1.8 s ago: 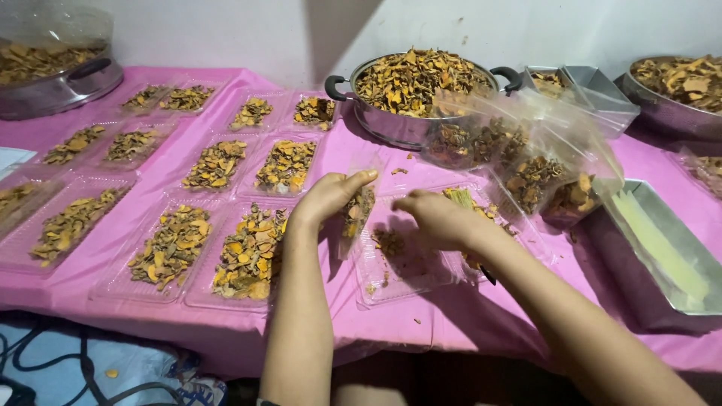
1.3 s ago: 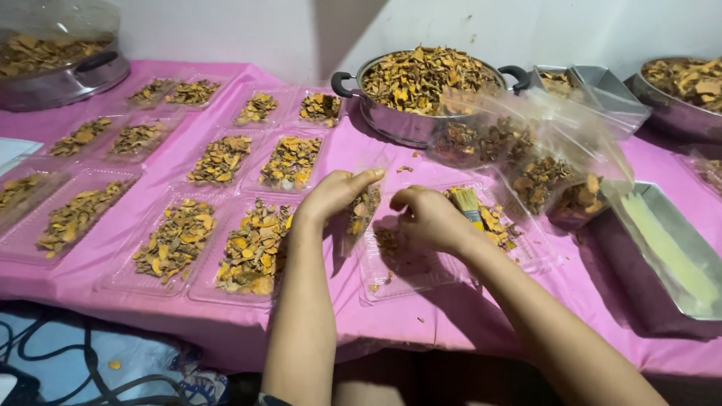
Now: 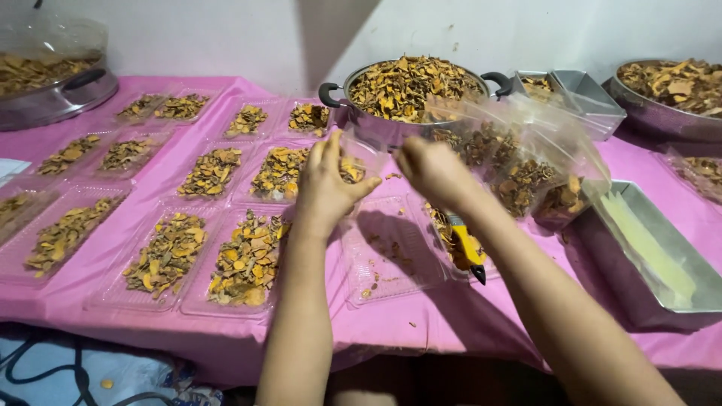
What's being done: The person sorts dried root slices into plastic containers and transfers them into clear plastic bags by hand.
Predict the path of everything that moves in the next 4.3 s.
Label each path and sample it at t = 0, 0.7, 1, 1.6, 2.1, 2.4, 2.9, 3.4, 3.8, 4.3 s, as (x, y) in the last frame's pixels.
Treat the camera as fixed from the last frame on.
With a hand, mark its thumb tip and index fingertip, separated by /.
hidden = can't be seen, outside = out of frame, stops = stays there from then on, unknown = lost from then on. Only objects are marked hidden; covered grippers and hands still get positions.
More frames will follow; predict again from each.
clear zip bag of root slices: (354, 169) (372, 176) (342, 160) (372, 171) (371, 172) (371, 169) stops
left hand: (382, 188)/(339, 133) (386, 188)/(355, 138) (366, 158)/(319, 123) (390, 182)/(350, 138) (393, 178)/(347, 139) (391, 176)/(345, 138) (393, 176)/(347, 138) (395, 180)/(352, 139) (396, 182)/(353, 141) (397, 176)/(349, 134)
right hand: (392, 168)/(400, 168) (379, 133)/(366, 125) (392, 150)/(379, 149) (395, 250)/(388, 249) (403, 232)/(398, 225) (416, 219)/(401, 218) (384, 249)/(379, 242) (402, 252)/(388, 239) (394, 289)/(385, 261) (400, 280)/(397, 256)

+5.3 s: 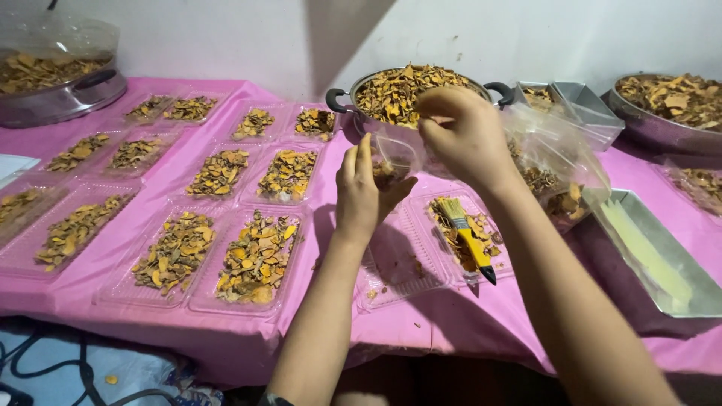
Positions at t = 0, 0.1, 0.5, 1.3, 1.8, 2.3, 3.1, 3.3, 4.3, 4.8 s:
clear zip bag of root slices: (389, 167) (387, 166) (411, 188) (418, 199) (421, 199) (422, 198) (429, 204) (413, 195) (385, 184) (387, 184)
left hand: (414, 186)/(369, 141) (414, 182)/(365, 138) (419, 176)/(392, 146) (411, 173)/(407, 168) (419, 179)/(414, 173) (416, 182)/(416, 175) (410, 173)/(412, 178) (395, 166)/(396, 173) (357, 156)/(364, 182) (361, 156)/(370, 176)
right hand: (420, 130)/(409, 114) (406, 148)/(414, 123) (421, 160)/(422, 150) (425, 169)/(422, 163) (418, 180)/(415, 169) (413, 179)/(416, 170) (440, 161)/(432, 158) (434, 162)/(425, 164) (406, 192)/(412, 189) (402, 188)/(401, 191)

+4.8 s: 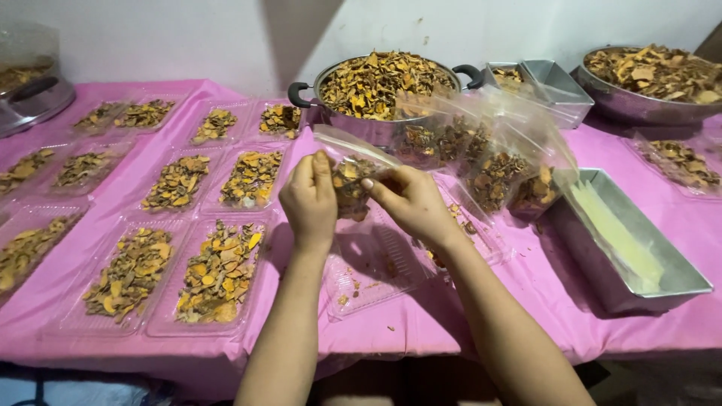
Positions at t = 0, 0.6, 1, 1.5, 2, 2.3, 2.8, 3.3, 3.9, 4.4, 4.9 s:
clear zip bag of root slices: (352, 180) (356, 189) (452, 150) (489, 152) (473, 166) (471, 168) stops
clear plastic clamshell container: (406, 253) (406, 253) (406, 253) (394, 246) (381, 242) (378, 239) stops
stack of empty zip bags: (614, 232) (614, 232) (614, 232) (614, 232) (614, 232) (614, 232) (614, 232) (618, 235) (563, 160) (614, 237) (628, 222)
left hand: (320, 155)/(333, 175) (334, 155)/(342, 180) (416, 213)/(398, 171) (417, 251)/(412, 241) (401, 249)/(398, 227) (362, 224)/(354, 208) (346, 219)/(332, 203) (341, 219)/(330, 203) (362, 180)/(349, 152) (357, 186)/(349, 168) (356, 192)/(352, 178)
right hand: (365, 184)/(366, 188) (375, 185)/(376, 183) (481, 121)/(480, 123) (505, 139)/(509, 135) (491, 149)/(505, 119) (492, 140)/(503, 116) (627, 214)/(636, 226) (700, 201)/(702, 237) (627, 147)/(618, 152) (644, 217)/(633, 205) (677, 217)/(674, 224)

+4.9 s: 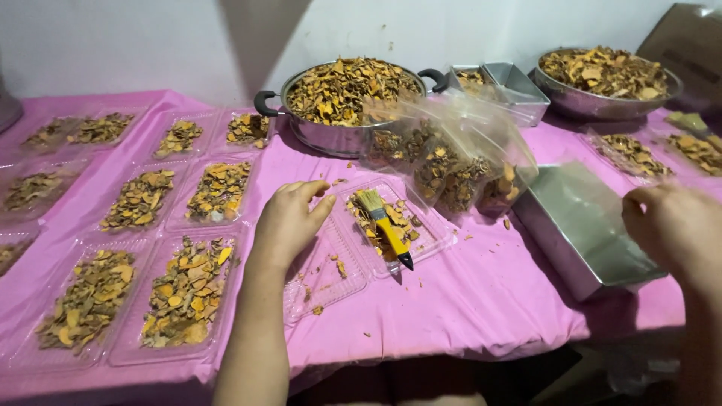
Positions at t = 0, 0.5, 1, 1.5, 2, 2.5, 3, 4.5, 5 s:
clear zip bag: hidden hidden hidden hidden hidden (628, 96) (351, 140) (392, 172) (367, 163)
left hand: (332, 199)/(327, 185) (333, 203)/(330, 192) (334, 207)/(331, 195) (333, 210)/(332, 199) (334, 212)/(331, 202) (332, 197)/(334, 188) (364, 196)/(368, 183) (352, 192)/(356, 175) (343, 196)/(354, 171)
right hand: (630, 207)/(628, 213) (604, 204)/(618, 212) (596, 213)/(583, 210) (602, 213)/(601, 209) (613, 199)/(621, 210) (688, 127)/(677, 126) (398, 137)/(391, 128) (354, 187)/(360, 191) (362, 187)/(366, 189)

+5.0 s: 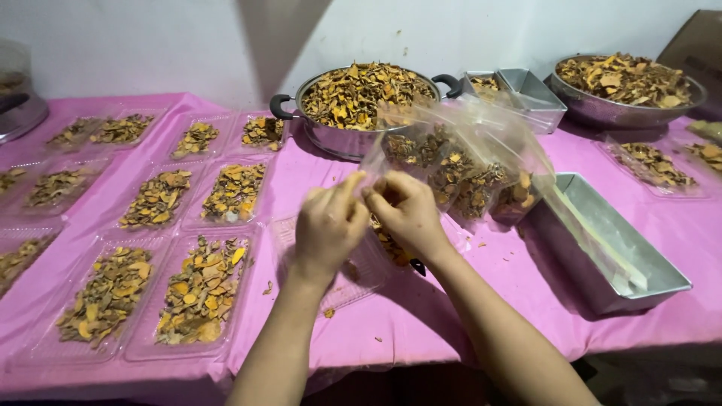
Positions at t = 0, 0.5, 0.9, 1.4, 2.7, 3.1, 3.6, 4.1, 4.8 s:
clear zip bag: (378, 169) (360, 154) (387, 163) (402, 189) (356, 183) (344, 176) (340, 179) (344, 181) (364, 202)
yellow-handled brush: (413, 259) (413, 259) (413, 259) (413, 259) (392, 212) (373, 201) (330, 268) stops
handful of dried root slices: hidden hidden hidden hidden (391, 229) (391, 229) (376, 213) (376, 216) (390, 200)
left hand: (353, 202)/(364, 177) (381, 211)/(393, 191) (388, 223)/(362, 153) (374, 227)/(373, 164) (371, 212)/(336, 151) (368, 202)/(321, 144) (365, 202)/(317, 146) (368, 210)/(325, 154) (378, 237)/(351, 181)
right hand: (372, 193)/(376, 196) (380, 186)/(383, 169) (398, 178)/(396, 166) (409, 190)/(406, 182) (395, 230)/(400, 210) (386, 220)/(383, 207) (364, 219)/(371, 191) (363, 214)/(365, 210) (386, 186)/(386, 187)

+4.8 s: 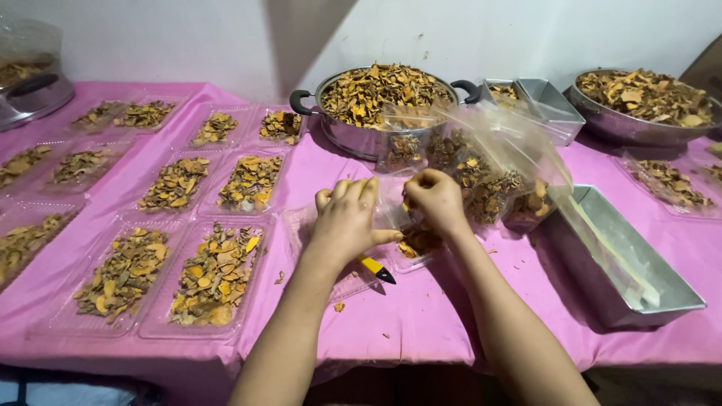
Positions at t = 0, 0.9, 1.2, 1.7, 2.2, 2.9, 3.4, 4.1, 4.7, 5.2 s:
clear zip bag: (387, 203) (394, 201) (394, 209) (398, 213) (398, 208) (381, 197) (364, 165) (365, 175) (364, 178) (371, 186)
left hand: (399, 239)/(375, 181) (398, 241)/(376, 183) (406, 244)/(380, 188) (409, 245)/(386, 186) (410, 245)/(388, 184) (393, 214)/(388, 168) (394, 190)/(370, 158) (396, 195)/(360, 155) (395, 198)/(361, 157) (399, 200)/(364, 163)
right hand: (407, 188)/(407, 190) (421, 180)/(420, 176) (403, 180)/(403, 174) (428, 161)/(422, 172) (440, 157)/(431, 148) (527, 113)/(492, 90) (490, 232)/(467, 213) (426, 275)/(418, 248) (401, 253)/(393, 236) (380, 279)/(379, 228)

